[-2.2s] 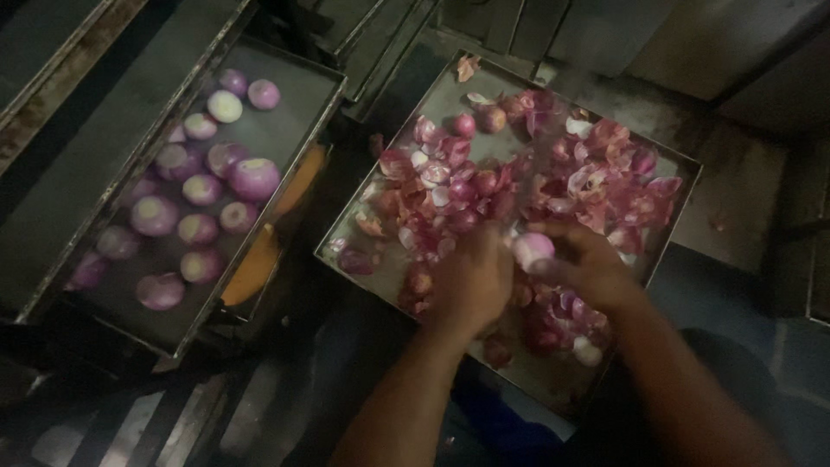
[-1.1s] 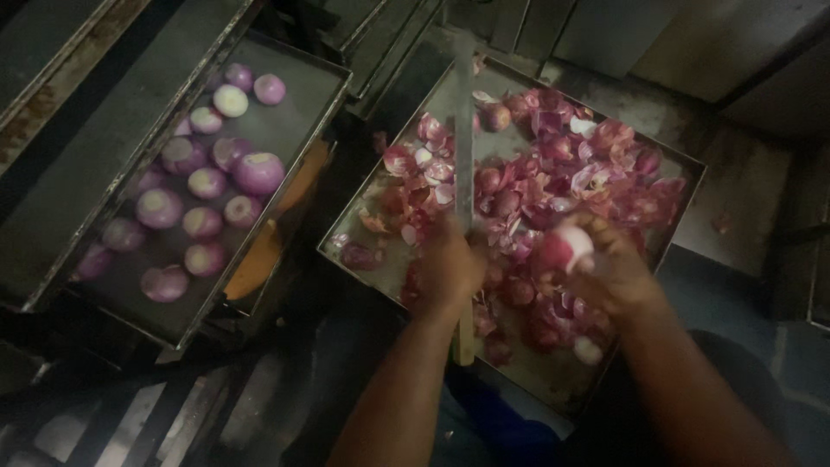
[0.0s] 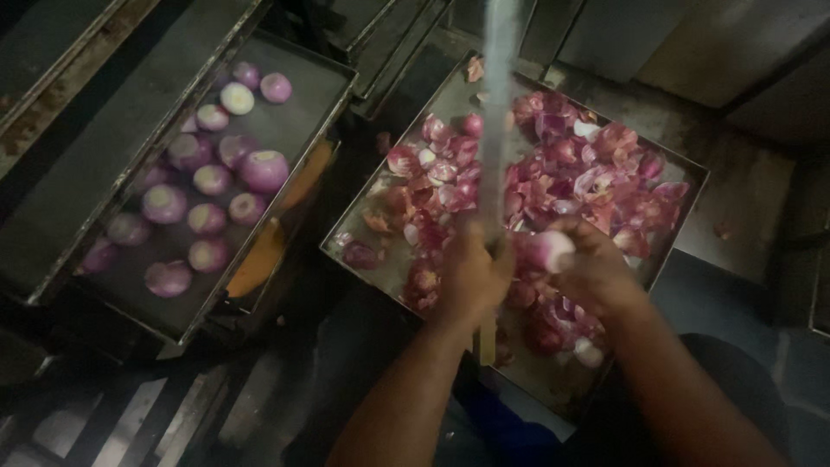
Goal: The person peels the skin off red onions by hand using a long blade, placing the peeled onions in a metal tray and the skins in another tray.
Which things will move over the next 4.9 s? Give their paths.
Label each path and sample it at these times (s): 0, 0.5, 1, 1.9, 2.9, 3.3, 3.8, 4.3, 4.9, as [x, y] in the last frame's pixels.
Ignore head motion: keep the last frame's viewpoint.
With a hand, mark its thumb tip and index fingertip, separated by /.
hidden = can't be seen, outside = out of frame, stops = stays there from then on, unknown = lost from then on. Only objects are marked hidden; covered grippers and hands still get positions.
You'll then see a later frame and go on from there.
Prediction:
long knife with wooden handle: [493, 169] [540, 192] [486, 182] [558, 165] [549, 195] [574, 245] [549, 212] [531, 187] [463, 206]
small pale red onion: [550, 250] [548, 231] [546, 235] [544, 239] [563, 221] [608, 222] [569, 211] [311, 139] [285, 126]
left hand: [513, 234]/[493, 227] [523, 243]/[505, 235] [492, 224]/[471, 202] [531, 248]/[512, 233] [534, 238]/[536, 250] [561, 283]/[552, 279] [493, 251]/[484, 236] [532, 270]/[526, 246] [484, 226]/[465, 204]
right hand: [552, 263]/[545, 229] [554, 232]/[542, 218] [563, 233]/[544, 220] [543, 242]/[537, 228] [614, 186]/[559, 203] [629, 204]/[591, 207] [569, 212]/[564, 210] [378, 133]/[375, 122] [618, 256]/[592, 260]

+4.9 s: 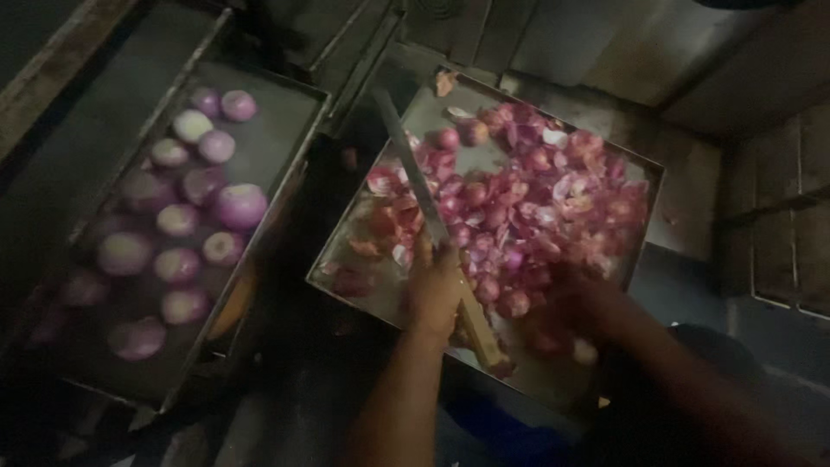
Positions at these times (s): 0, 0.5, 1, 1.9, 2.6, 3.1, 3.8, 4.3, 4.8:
long knife with wooden handle: [434, 223] [439, 222] [471, 206] [536, 206] [510, 207] [445, 185] [506, 203] [531, 217] [503, 223]
small purple-red onion: hidden hidden [546, 211] [550, 242] [517, 235] [522, 231] [538, 220] [539, 212] [552, 205]
left hand: [456, 242]/[435, 221] [452, 251]/[451, 243] [485, 246]/[471, 252] [522, 271]/[520, 288] [517, 277]/[501, 259] [495, 248]/[464, 234] [512, 274]/[497, 268] [531, 284]/[510, 274] [516, 281]/[498, 279]
right hand: [579, 257]/[556, 263] [511, 253]/[499, 228] [534, 204]/[530, 195] [571, 211]/[540, 215] [526, 221]/[496, 224] [521, 239]/[518, 243] [528, 232]/[535, 195] [533, 230]/[549, 199] [548, 218]/[559, 189]

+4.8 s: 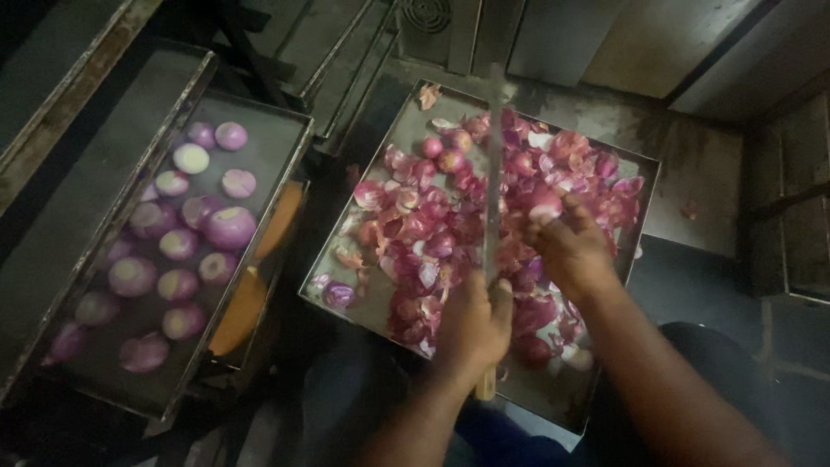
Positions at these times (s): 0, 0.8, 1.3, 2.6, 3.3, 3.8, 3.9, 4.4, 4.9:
long knife with wooden handle: [492, 227] [507, 241] [506, 227] [500, 182] [451, 191] [513, 177] [498, 176] [542, 190] [488, 185]
small purple-red onion: [543, 205] [541, 211] [548, 201] [518, 245] [515, 258] [516, 246] [515, 250] [517, 250] [522, 239]
left hand: [507, 284]/[491, 283] [509, 291]/[511, 295] [509, 288]/[494, 287] [487, 248]/[488, 250] [468, 242]/[471, 247] [502, 258]/[494, 248] [489, 251]/[483, 252] [505, 268]/[489, 271] [485, 255]/[481, 252]
right hand: [540, 219]/[550, 189] [540, 230]/[553, 198] [536, 219]/[543, 192] [530, 250]/[519, 227] [538, 255]/[508, 230] [524, 250]/[506, 235] [524, 253]/[505, 237] [512, 269]/[503, 244] [522, 249]/[516, 223]

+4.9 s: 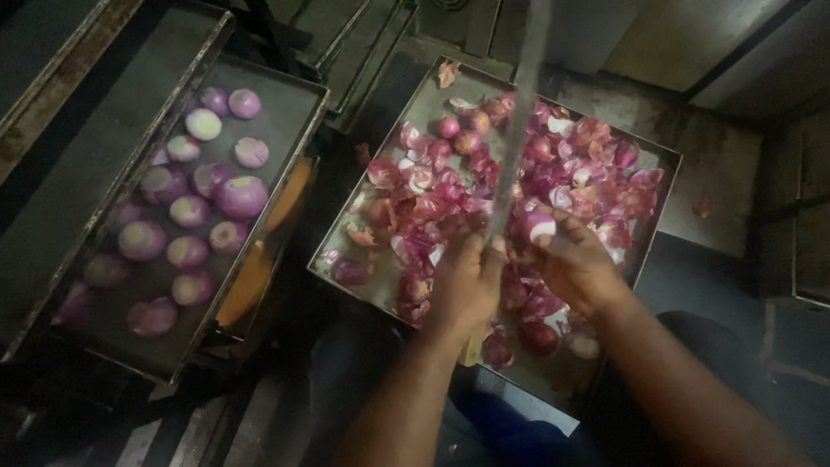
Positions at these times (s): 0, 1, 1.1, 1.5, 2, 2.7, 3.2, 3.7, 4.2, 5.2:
long knife with wooden handle: [510, 169] [475, 168] [481, 169] [519, 161] [541, 197] [565, 216] [514, 171] [441, 161] [497, 161] [451, 201]
small purple-red onion: [539, 227] [537, 231] [541, 228] [528, 238] [569, 230] [566, 236] [537, 218] [532, 224] [403, 186] [296, 87]
left hand: [501, 241]/[496, 238] [484, 229]/[479, 238] [490, 232]/[482, 241] [510, 237]/[506, 240] [521, 248]/[535, 255] [549, 273]/[548, 283] [544, 263]/[512, 249] [492, 232]/[466, 227] [519, 237]/[488, 221] [473, 232]/[457, 227]
right hand: [540, 237]/[534, 210] [550, 237]/[531, 218] [552, 233]/[533, 215] [532, 248]/[518, 223] [589, 198]/[550, 211] [549, 225]/[545, 220] [567, 203]/[534, 198] [529, 232]/[530, 205] [408, 189]/[406, 160] [579, 275]/[582, 239]

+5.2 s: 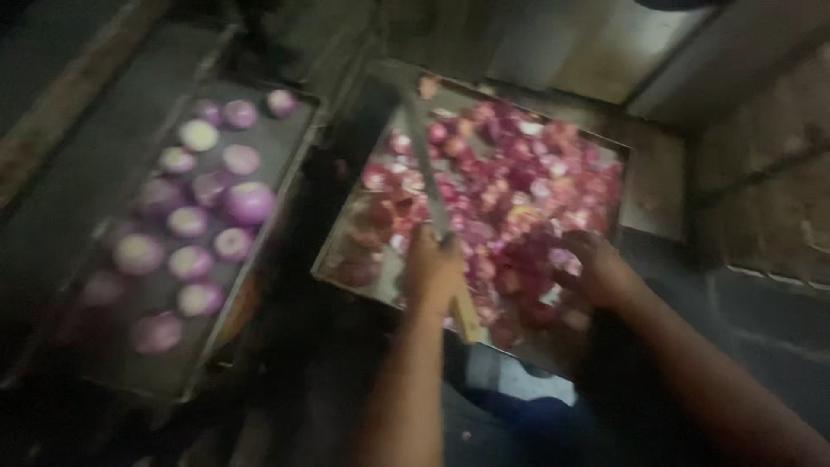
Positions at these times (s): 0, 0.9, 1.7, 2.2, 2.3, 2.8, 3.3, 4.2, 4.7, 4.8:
long knife with wooden handle: [436, 208] [475, 192] [517, 173] [554, 188] [550, 197] [544, 227] [531, 213] [453, 166] [478, 194] [491, 194]
small pinkish red onion: hidden hidden [556, 221] [562, 236] [561, 235] [552, 239] [530, 247] [497, 242] [556, 213] [549, 211]
left hand: [457, 234]/[442, 232] [499, 237]/[471, 223] [513, 254]/[515, 269] [539, 259]/[537, 270] [538, 269]/[533, 282] [541, 271]/[536, 283] [534, 270]/[532, 276] [502, 239]/[480, 235] [511, 253]/[493, 234] [509, 261]/[493, 245]
right hand: [553, 271]/[553, 238] [493, 166]/[493, 138] [575, 188]/[540, 205] [570, 202]/[551, 195] [573, 198]/[553, 196] [558, 218]/[527, 225] [538, 224]/[516, 232] [513, 252]/[493, 234] [584, 200]/[555, 199] [570, 204]/[549, 206]

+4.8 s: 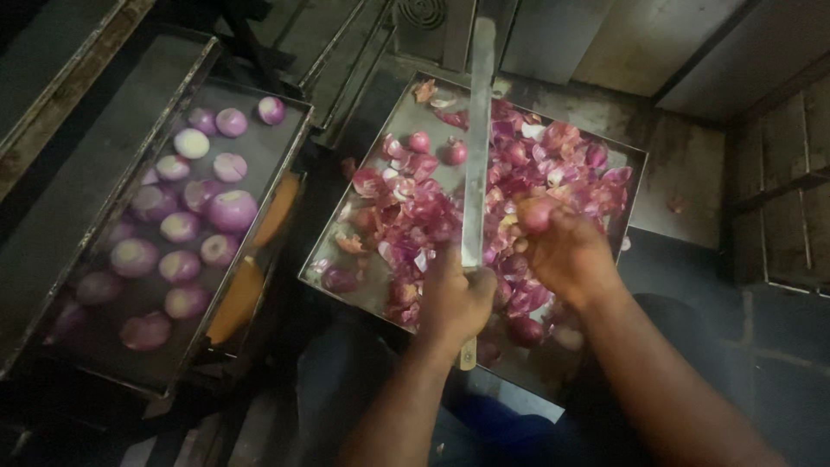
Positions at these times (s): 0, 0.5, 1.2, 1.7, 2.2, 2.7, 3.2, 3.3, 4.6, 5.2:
long knife with wooden handle: [475, 195] [475, 206] [473, 202] [502, 178] [480, 206] [493, 227] [458, 183] [497, 209] [483, 170] [502, 166]
small pinkish red onion: [536, 214] [524, 203] [532, 201] [521, 198] [526, 202] [530, 201] [517, 201] [517, 202] [504, 234] [503, 245]
left hand: [491, 265]/[476, 249] [497, 273]/[478, 255] [491, 264]/[479, 265] [504, 287]/[493, 273] [489, 271]/[478, 264] [486, 273]/[492, 274] [479, 273]/[466, 266] [493, 277]/[478, 271] [484, 249]/[468, 243] [482, 248]/[470, 256]
right hand: [558, 207]/[536, 208] [524, 218]/[534, 183] [531, 211]/[536, 177] [517, 217]/[534, 191] [516, 215]/[530, 171] [527, 216]/[529, 185] [511, 216]/[529, 190] [512, 219]/[528, 191] [511, 246]/[502, 211] [510, 248]/[490, 228]

